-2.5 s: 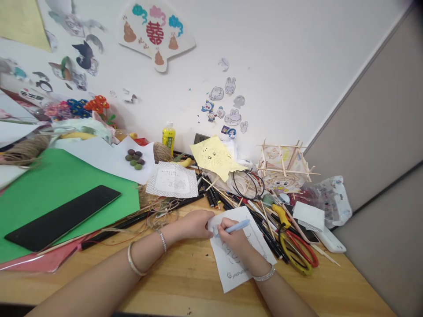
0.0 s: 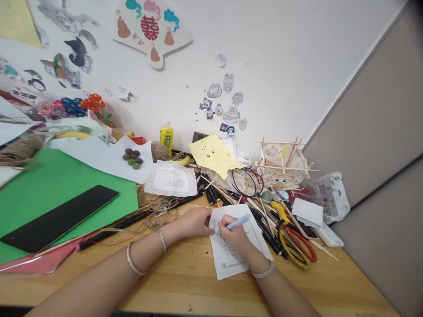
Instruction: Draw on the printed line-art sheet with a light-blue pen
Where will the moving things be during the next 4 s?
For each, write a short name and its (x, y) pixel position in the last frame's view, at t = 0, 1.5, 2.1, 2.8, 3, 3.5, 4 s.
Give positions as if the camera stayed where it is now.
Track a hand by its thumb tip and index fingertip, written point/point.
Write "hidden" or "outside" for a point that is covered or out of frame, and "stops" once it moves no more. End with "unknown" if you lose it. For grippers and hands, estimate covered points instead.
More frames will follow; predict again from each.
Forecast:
light-blue pen: (236, 224) (236, 222) (236, 224) (245, 219) (239, 221) (235, 224) (234, 222)

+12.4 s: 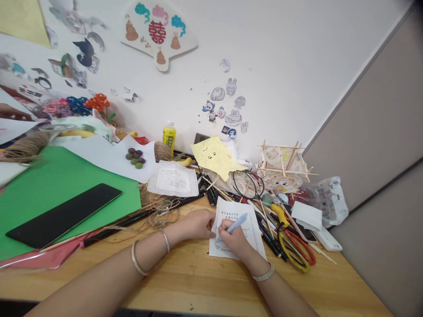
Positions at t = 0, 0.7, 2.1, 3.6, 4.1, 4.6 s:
light-blue pen: (235, 225) (237, 223) (236, 223) (236, 220) (270, 213) (261, 211)
printed line-art sheet: (236, 230) (236, 230) (236, 230) (236, 229) (233, 223) (230, 213)
left hand: (213, 237)/(211, 229) (212, 234)/(211, 229) (212, 234)/(211, 229) (211, 233)/(211, 228) (209, 215)/(210, 216) (210, 206)/(208, 208)
right hand: (220, 229)/(228, 234) (221, 224)/(227, 231) (220, 225)/(227, 232) (221, 221)/(226, 229) (264, 198)/(259, 198) (254, 203)/(254, 201)

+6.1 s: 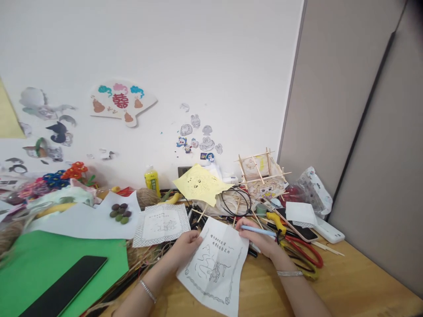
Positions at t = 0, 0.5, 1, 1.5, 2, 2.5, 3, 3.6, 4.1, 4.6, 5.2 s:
light-blue pen: (258, 231) (259, 233) (243, 238) (237, 241) (237, 242) (236, 242) (236, 242) stops
printed line-art sheet: (215, 263) (211, 290) (214, 302) (217, 306) stops
left hand: (206, 238)/(202, 245) (205, 255)/(201, 262) (211, 261)/(209, 259) stops
right hand: (241, 231)/(239, 231) (237, 224)/(232, 233) (223, 239)/(227, 242) (224, 247)/(230, 250) (224, 247)/(229, 250) (224, 248)/(229, 250) (225, 248)/(230, 249) stops

